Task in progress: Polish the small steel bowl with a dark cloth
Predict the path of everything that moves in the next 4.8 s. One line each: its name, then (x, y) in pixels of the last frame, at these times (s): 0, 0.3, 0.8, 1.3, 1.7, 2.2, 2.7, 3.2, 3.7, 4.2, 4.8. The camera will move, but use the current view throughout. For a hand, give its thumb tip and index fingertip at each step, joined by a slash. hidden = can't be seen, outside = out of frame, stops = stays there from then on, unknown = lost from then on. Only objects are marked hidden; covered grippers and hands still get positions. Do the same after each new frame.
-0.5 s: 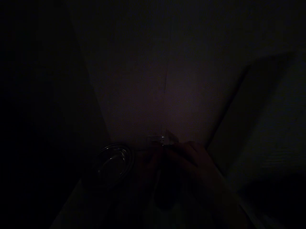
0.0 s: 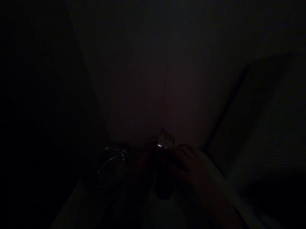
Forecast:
small steel bowl: (167, 143) (167, 143) (167, 144) (169, 141) (167, 143) (168, 149) (170, 142) (168, 145) (165, 148) (165, 145) (163, 145)
dark cloth: (165, 174) (164, 175) (162, 183) (161, 181) (166, 184) (163, 188) (165, 178) (169, 181) (166, 186) (162, 186) (166, 173)
right hand: (167, 164)/(156, 157) (166, 164)/(157, 158) (175, 156)/(169, 145) (171, 160)/(164, 150) (170, 161)/(164, 150) (175, 154)/(171, 144) (170, 160)/(164, 150) (168, 163)/(161, 152) (173, 157)/(167, 146) (173, 154)/(169, 144) (167, 162)/(159, 155)

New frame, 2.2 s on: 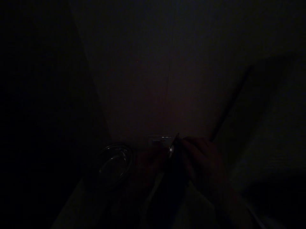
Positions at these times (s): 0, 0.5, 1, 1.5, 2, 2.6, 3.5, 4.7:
small steel bowl: (174, 146) (176, 139) (173, 141) (171, 145) (170, 142) (169, 142) (167, 141) (168, 138)
dark cloth: (170, 184) (172, 175) (176, 177) (173, 183) (168, 182) (172, 169) (167, 183) (168, 179)
left hand: (168, 150)/(171, 151) (166, 145)/(170, 145) (165, 148)/(168, 148) (167, 148)/(170, 150) (163, 145)/(165, 149) unknown
right hand: (181, 151)/(176, 140) (176, 157)/(170, 146) (174, 159)/(167, 149) (179, 153)/(172, 143) (179, 150)/(174, 141) (173, 158)/(164, 151) (180, 153)/(173, 142) (177, 155)/(168, 147)

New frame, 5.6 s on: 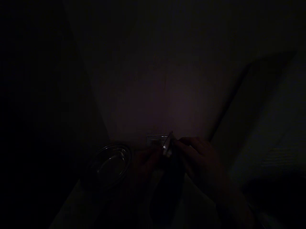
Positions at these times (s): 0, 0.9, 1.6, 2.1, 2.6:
small steel bowl: (168, 144) (172, 143) (172, 146) (172, 138) (171, 139)
dark cloth: (169, 183) (172, 178) (170, 181) (177, 173) (175, 179)
right hand: (180, 153)/(172, 143) (178, 154)/(170, 144) (180, 150)/(173, 140) (174, 158)/(165, 147) (173, 156)/(166, 146)

